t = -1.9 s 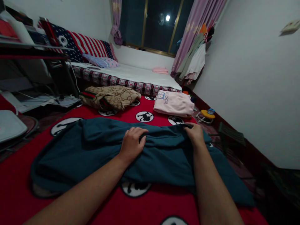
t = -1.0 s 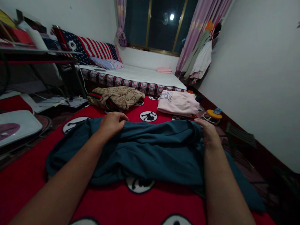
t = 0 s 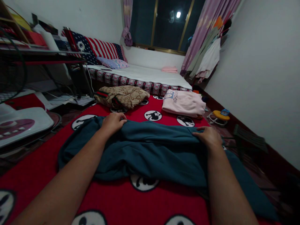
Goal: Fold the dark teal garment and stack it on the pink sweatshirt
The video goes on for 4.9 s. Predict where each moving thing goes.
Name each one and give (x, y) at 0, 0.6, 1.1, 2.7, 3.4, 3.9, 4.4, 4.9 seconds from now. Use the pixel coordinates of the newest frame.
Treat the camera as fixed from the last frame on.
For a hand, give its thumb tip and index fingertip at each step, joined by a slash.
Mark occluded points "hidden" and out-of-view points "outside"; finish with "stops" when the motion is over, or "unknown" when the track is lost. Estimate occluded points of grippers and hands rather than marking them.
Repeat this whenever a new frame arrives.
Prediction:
left hand: (125, 120)/(125, 120) (157, 144)/(158, 144) (144, 136)/(146, 130) (154, 143)/(156, 132) stops
right hand: (193, 133)/(197, 129) (190, 133)/(186, 130) (169, 130)/(168, 125) (175, 129)/(174, 125) unknown

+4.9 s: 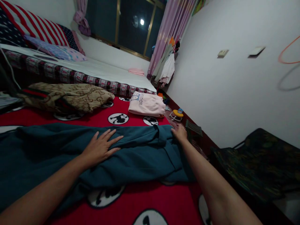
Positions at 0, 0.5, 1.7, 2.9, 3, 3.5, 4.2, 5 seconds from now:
left hand: (118, 148)/(123, 136) (120, 146)/(124, 131) (120, 144)/(122, 142) (109, 132)/(107, 119) (110, 135)/(106, 118) (104, 126)/(106, 117) (121, 148)/(124, 139) (131, 166)/(134, 146)
right hand: (172, 128)/(176, 124) (173, 125)/(172, 122) (161, 126)/(161, 126) (167, 119)/(169, 121) (168, 120)/(169, 121) (169, 122)/(171, 120) (161, 137)/(159, 134) (180, 144)/(185, 139)

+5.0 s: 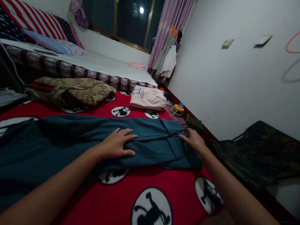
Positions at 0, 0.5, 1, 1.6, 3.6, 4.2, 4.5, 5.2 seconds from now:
dark teal garment: (117, 142) (118, 149) (120, 147) (118, 145) (86, 144) (80, 151) (74, 149) (67, 150)
left hand: (134, 152)/(137, 136) (134, 157)/(137, 138) (134, 157)/(137, 137) (134, 156)/(137, 138) (48, 113)/(59, 111) (62, 132)/(57, 110) (40, 133)/(36, 124) (18, 161)/(16, 164)

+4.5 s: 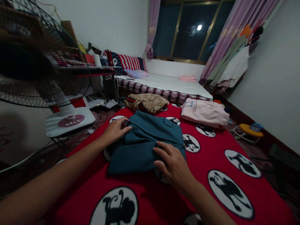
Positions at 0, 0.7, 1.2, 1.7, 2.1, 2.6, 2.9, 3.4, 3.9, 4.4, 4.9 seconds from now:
dark teal garment: (145, 142) (144, 141) (147, 142) (147, 142) (146, 143) (146, 143) (147, 142) (148, 144) (171, 148) (187, 159) (175, 151)
left hand: (132, 127)/(130, 121) (128, 139)/(126, 140) (132, 131)/(133, 122) (143, 130)/(134, 116) (145, 131)/(141, 120) (147, 129)/(143, 111) (148, 125)/(136, 111) (150, 128)/(146, 116) (169, 127)/(169, 124) (188, 142)/(185, 138) (163, 134)/(163, 128)
right hand: (155, 161)/(153, 150) (161, 143)/(162, 143) (181, 138)/(182, 135) (164, 147)/(168, 137) (167, 147)/(169, 138) (168, 147)/(169, 139) (168, 147)/(169, 139) (178, 141)/(189, 136) (200, 143)/(205, 134) (219, 162)/(221, 155) (186, 154)/(189, 141)

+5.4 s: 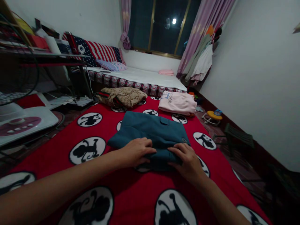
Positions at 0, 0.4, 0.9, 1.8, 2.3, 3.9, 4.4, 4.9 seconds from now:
dark teal garment: (151, 139) (151, 139) (151, 140) (152, 141) (151, 141) (154, 143) (154, 142) (163, 105)
left hand: (149, 160)/(157, 153) (161, 152)/(161, 150) (164, 151)/(165, 150) (134, 123)/(140, 112) (164, 130)/(166, 124) (136, 123)/(132, 115) (140, 123)/(139, 117) (132, 102)/(132, 98)
right hand: (170, 160)/(168, 150) (179, 149)/(180, 153) (175, 139)/(167, 135) (173, 140)/(169, 137) (165, 126)/(162, 118) (181, 131)/(185, 130) (182, 134)/(182, 132) unknown

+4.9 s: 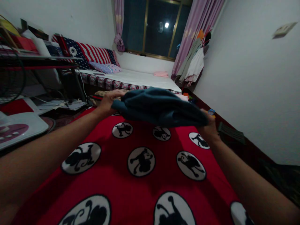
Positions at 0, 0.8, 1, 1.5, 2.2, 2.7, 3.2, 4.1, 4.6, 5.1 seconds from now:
dark teal garment: (158, 108) (151, 129) (150, 129) (151, 130) (150, 131) (151, 133) (151, 136) (148, 134) stops
left hand: (127, 106)/(127, 102) (130, 134)/(131, 128) (133, 136)/(133, 130) (123, 129)/(124, 134) (158, 129)/(158, 122) (158, 132)/(157, 124) (158, 132)/(157, 124) (140, 117)/(133, 106) (145, 123)/(146, 114) (144, 122)/(144, 115)

